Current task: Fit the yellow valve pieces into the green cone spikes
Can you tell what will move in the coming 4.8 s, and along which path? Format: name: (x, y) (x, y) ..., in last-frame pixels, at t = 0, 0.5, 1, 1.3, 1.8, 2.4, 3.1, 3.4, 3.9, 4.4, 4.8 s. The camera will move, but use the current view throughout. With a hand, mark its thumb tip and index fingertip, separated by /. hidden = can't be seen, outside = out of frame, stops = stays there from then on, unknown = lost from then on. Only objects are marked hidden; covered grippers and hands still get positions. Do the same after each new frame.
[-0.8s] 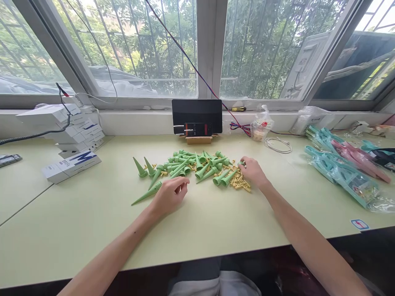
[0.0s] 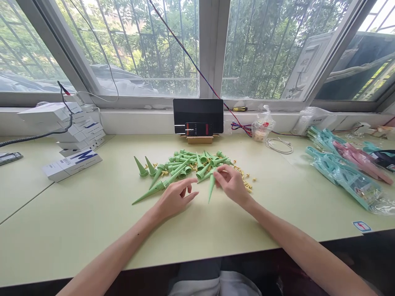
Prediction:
green cone spike: (212, 185) (196, 189) (195, 185) stops
green cone spike: (224, 176) (224, 176) (224, 176) (224, 176) (224, 176) (224, 176) (224, 176) (224, 176) (224, 176) (218, 183) (217, 184)
left hand: (194, 192)/(198, 184) (196, 192)/(200, 189) (196, 188)/(198, 188) (195, 189)/(197, 188) (196, 190)/(190, 195) stops
right hand: (214, 172)/(217, 175) (203, 185)/(208, 192) (204, 186)/(205, 194) (204, 187)/(205, 196) (221, 169)/(220, 173) (221, 171)/(219, 176) (219, 172)/(221, 182) (220, 172)/(221, 181) (223, 172)/(221, 178) (225, 175)/(220, 179) (221, 174)/(221, 181)

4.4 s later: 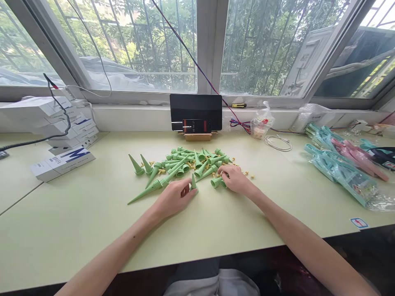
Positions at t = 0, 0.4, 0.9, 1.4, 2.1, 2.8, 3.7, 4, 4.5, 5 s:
yellow valve piece: hidden hidden hidden hidden hidden hidden hidden (212, 174) (198, 214) (204, 193)
green cone spike: (217, 182) (216, 183) (216, 186) (215, 187) (216, 186) (215, 188) (217, 190) (226, 174) stops
right hand: (224, 173)/(218, 177) (219, 172)/(219, 180) (215, 174)/(216, 183) (212, 177)/(212, 182) (218, 175)/(216, 179) (216, 177)/(219, 179) (217, 176)/(220, 176) (212, 176)/(213, 174) (198, 209)/(197, 210) (208, 190)/(199, 190)

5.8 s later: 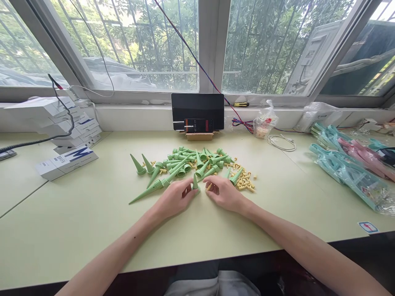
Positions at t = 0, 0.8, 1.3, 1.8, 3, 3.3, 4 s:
right hand: (209, 192)/(202, 185) (209, 191)/(203, 183) (210, 191)/(201, 177) (211, 185)/(204, 171) (206, 189)/(204, 191) (206, 187)/(205, 189) (205, 191)/(207, 194)

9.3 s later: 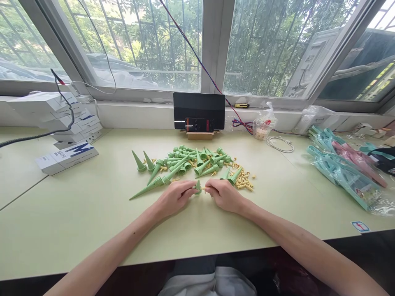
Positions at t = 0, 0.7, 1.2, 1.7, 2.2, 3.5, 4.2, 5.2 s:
left hand: (197, 189)/(192, 196) (197, 189)/(195, 196) (198, 188)/(189, 197) (199, 192)/(197, 199) (199, 192)/(190, 201) (198, 183)/(202, 183) (202, 185)/(206, 188) (199, 185)/(202, 178)
right hand: (207, 188)/(210, 194) (207, 185)/(210, 196) (206, 182)/(211, 197) (205, 183)/(215, 201) (205, 186)/(213, 200) (210, 181)/(213, 194) (208, 186)/(210, 196) (206, 182)/(214, 196)

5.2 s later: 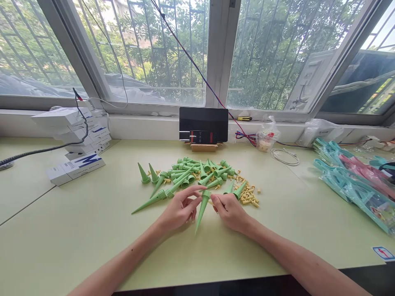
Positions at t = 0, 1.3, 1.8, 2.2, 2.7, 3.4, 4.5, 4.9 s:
left hand: (204, 198)/(207, 190) (206, 205)/(194, 223) (206, 208)/(198, 217) (206, 209)/(210, 205) (207, 208)/(201, 214) (208, 209)/(200, 215) (208, 208)/(208, 209) (208, 207)/(208, 209)
right hand: (211, 195)/(220, 211) (208, 204)/(220, 215) (209, 202)/(220, 214) (211, 196)/(220, 212) (210, 199)/(221, 212) (210, 202)/(222, 213) (210, 198)/(221, 212) (210, 199)/(221, 211)

